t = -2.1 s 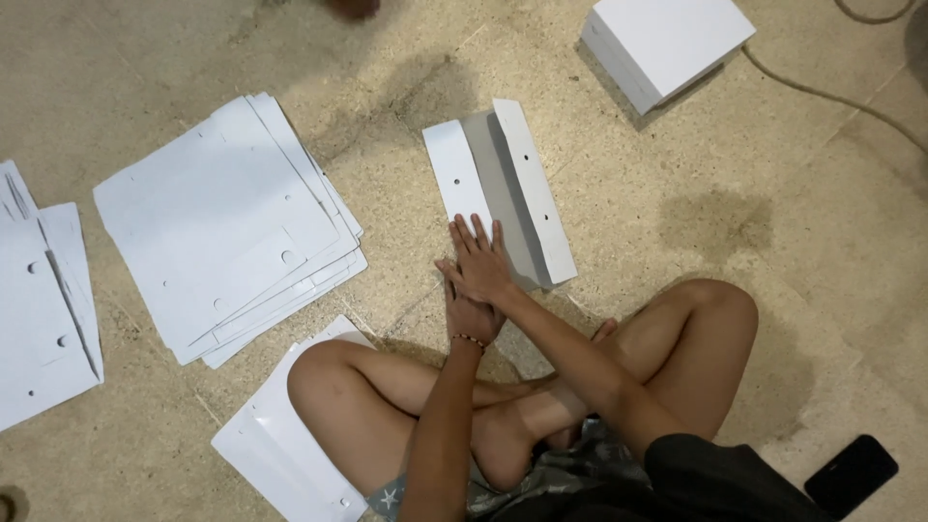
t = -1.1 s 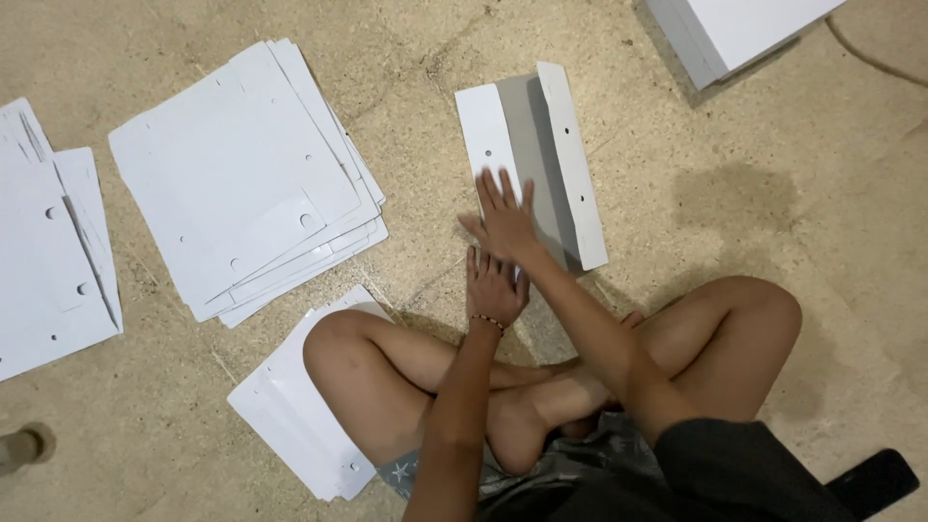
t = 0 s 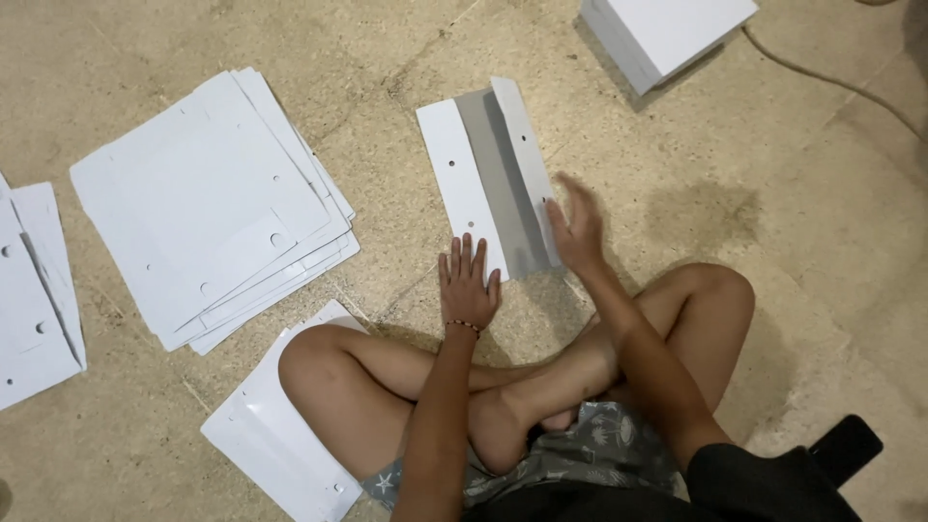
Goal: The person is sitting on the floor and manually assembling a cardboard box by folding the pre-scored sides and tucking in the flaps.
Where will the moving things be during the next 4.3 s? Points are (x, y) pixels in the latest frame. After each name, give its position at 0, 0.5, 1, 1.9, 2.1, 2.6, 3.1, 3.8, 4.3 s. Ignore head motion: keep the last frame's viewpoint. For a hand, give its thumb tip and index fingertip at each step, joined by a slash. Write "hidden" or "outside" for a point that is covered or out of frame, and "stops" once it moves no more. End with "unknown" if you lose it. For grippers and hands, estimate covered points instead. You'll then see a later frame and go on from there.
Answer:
white and gray cardboard box blank: (490, 183) (500, 187) (491, 217) (486, 218) (480, 211) (479, 210) (469, 218) stops
left hand: (499, 271)/(483, 241) (490, 269)/(481, 241) (462, 270)/(446, 246) (436, 290)/(431, 273) (444, 276)/(397, 262) (456, 275)/(379, 250) (460, 280)/(418, 242) (459, 275)/(466, 262) (459, 268)/(461, 265)
right hand: (550, 203)/(557, 178) (520, 237)/(541, 205) (506, 266)/(504, 245) (565, 217)/(601, 195) (571, 208)/(602, 193) (538, 223)/(564, 190) (503, 259)/(524, 217) (521, 261)/(514, 248) (520, 253)/(518, 248)

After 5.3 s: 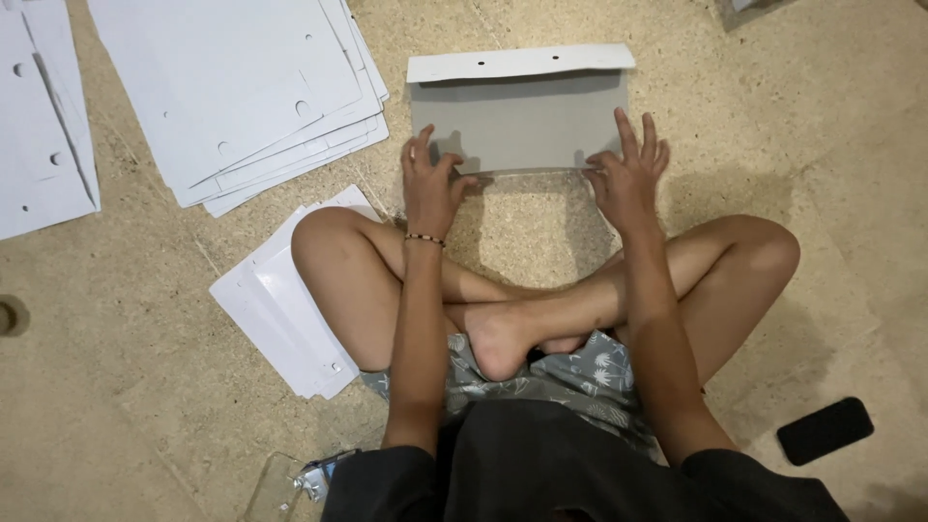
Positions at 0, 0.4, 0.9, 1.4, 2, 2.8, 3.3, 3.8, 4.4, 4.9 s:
white and gray cardboard box blank: (519, 119) (518, 115) (518, 104) (514, 101) (526, 114) (532, 100) (545, 91) (552, 97) (558, 88) (553, 62)
left hand: (474, 179)/(459, 164) (473, 164)/(449, 145) (471, 163)/(435, 150) (469, 163)/(438, 135) (504, 178)/(473, 119) (486, 178)/(462, 137) (465, 211)/(471, 147) (471, 144)/(462, 138) (485, 218)/(473, 121) (491, 158)/(473, 143)
right hand: (585, 169)/(591, 164) (577, 167)/(602, 143) (571, 168)/(599, 157) (558, 166)/(597, 125) (545, 179)/(552, 147) (628, 140)/(627, 115) (618, 224)/(629, 137) (632, 151)/(650, 144) (593, 226)/(624, 136) (592, 168)/(613, 142)

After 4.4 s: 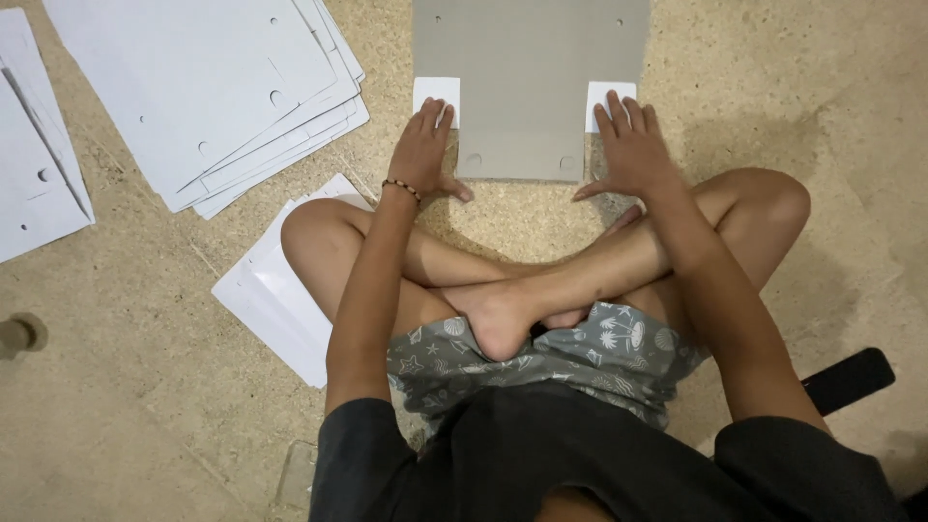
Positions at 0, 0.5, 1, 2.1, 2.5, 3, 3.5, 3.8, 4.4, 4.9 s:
white and gray cardboard box blank: (528, 61) (520, 35) (511, 25) (502, 31) (501, 33) (509, 28) (511, 31) (513, 28) (509, 32) (504, 33)
left hand: (468, 203)/(446, 105) (467, 141)/(449, 127) (466, 120)/(448, 118) (488, 118)/(439, 124) (484, 116)/(436, 120) (495, 110)/(441, 115) (477, 114)/(439, 111) (485, 111)/(438, 107) (472, 116)/(433, 114) (457, 115)/(421, 121)
right hand: (579, 201)/(602, 104) (572, 141)/(593, 112) (553, 119)/(580, 118) (520, 122)/(568, 115) (529, 119)/(576, 97) (521, 116)/(583, 92) (524, 112)/(587, 95) (546, 117)/(590, 97) (549, 115)/(592, 109) (553, 114)/(590, 116)

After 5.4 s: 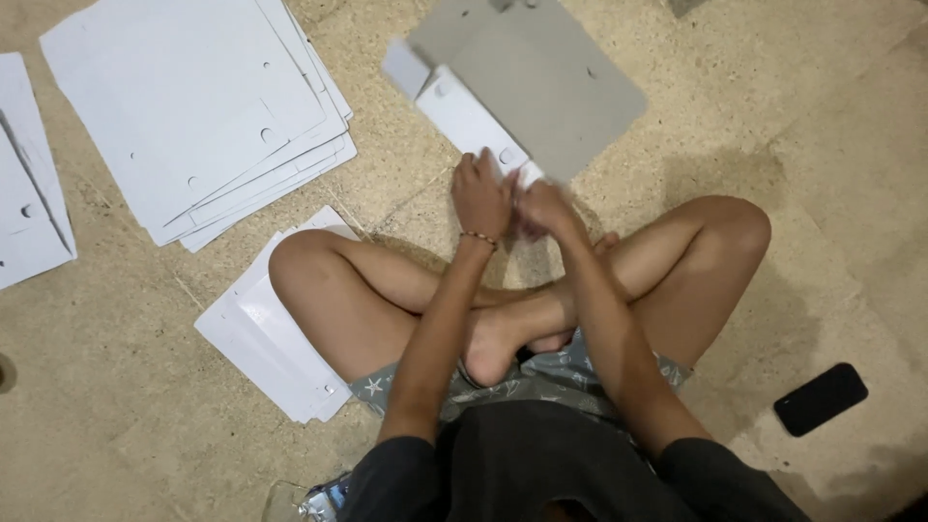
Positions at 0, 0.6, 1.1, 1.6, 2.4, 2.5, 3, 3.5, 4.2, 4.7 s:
white and gray cardboard box blank: (522, 84) (499, 97) (499, 121) (486, 116) (482, 112) (481, 101) stops
left hand: (518, 171)/(484, 150) (497, 240)/(488, 165) (423, 193)/(449, 169) (415, 167)/(417, 154) (459, 168)/(419, 163) (465, 164)/(413, 153) (467, 148)/(416, 140) (490, 142)/(421, 144) (461, 130)/(410, 146) (431, 153)/(412, 152)
right hand: (510, 204)/(516, 211) (512, 220)/(529, 181) (600, 159)/(599, 148) (583, 147)/(565, 131) (528, 148)/(562, 139) (526, 145)/(553, 138) (499, 154)/(551, 124) (497, 151)/(553, 126) (527, 142)/(557, 123) (531, 150)/(560, 143)

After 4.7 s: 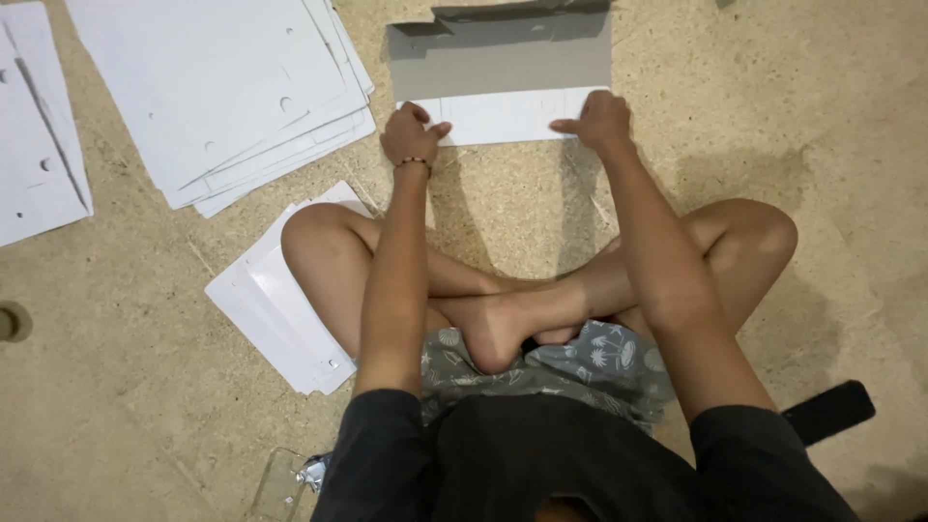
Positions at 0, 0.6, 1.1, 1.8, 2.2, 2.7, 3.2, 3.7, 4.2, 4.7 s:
white and gray cardboard box blank: (502, 75) (501, 74) (504, 73) (489, 90) (475, 98) (452, 93) (497, 82) (519, 89) (514, 103) (508, 107)
left hand: (448, 125)/(429, 123) (438, 118)/(419, 126) (459, 126)/(432, 124) (529, 173)/(501, 122) (434, 168)/(435, 133) (410, 177)/(395, 139) (481, 219)/(450, 159) (472, 201)/(461, 165) (474, 185)/(457, 179) (484, 174)/(471, 174)
right hand: (553, 128)/(583, 123) (551, 121)/(590, 125) (549, 126)/(593, 115) (530, 201)/(535, 182) (546, 170)/(564, 145) (509, 207)/(511, 187) (531, 166)/(541, 154) (557, 201)/(544, 160) (570, 202)/(552, 171) (556, 164)/(561, 158)

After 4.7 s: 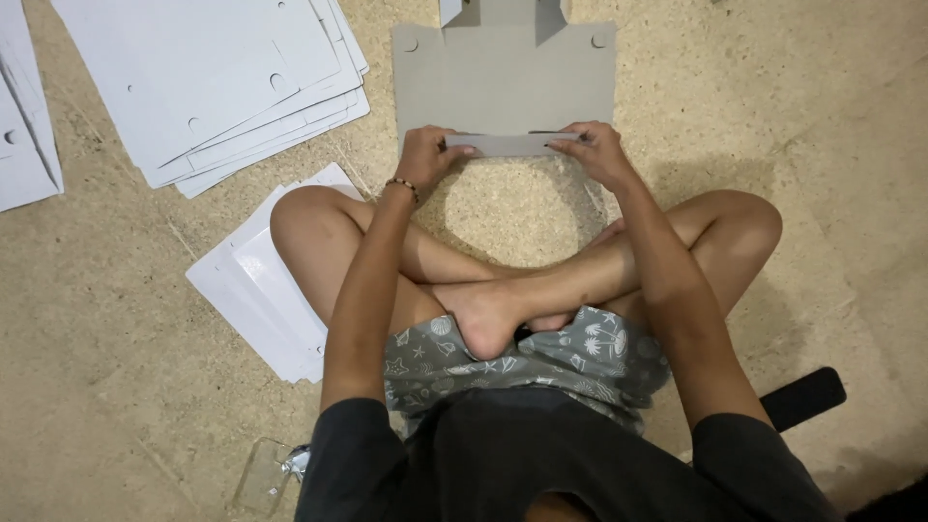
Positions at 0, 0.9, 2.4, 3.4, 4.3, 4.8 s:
white and gray cardboard box blank: (505, 87) (498, 85) (502, 89) (514, 89) (470, 60) (474, 64)
left hand: (479, 153)/(465, 153) (505, 144)/(462, 123) (476, 145)/(445, 126) (413, 127)/(396, 118) (505, 200)/(462, 144) (473, 194)/(448, 136)
right hand: (550, 147)/(554, 142) (504, 147)/(551, 121) (560, 131)/(569, 134) (568, 153)/(593, 127) (600, 140)/(629, 103) (558, 172)/(551, 141)

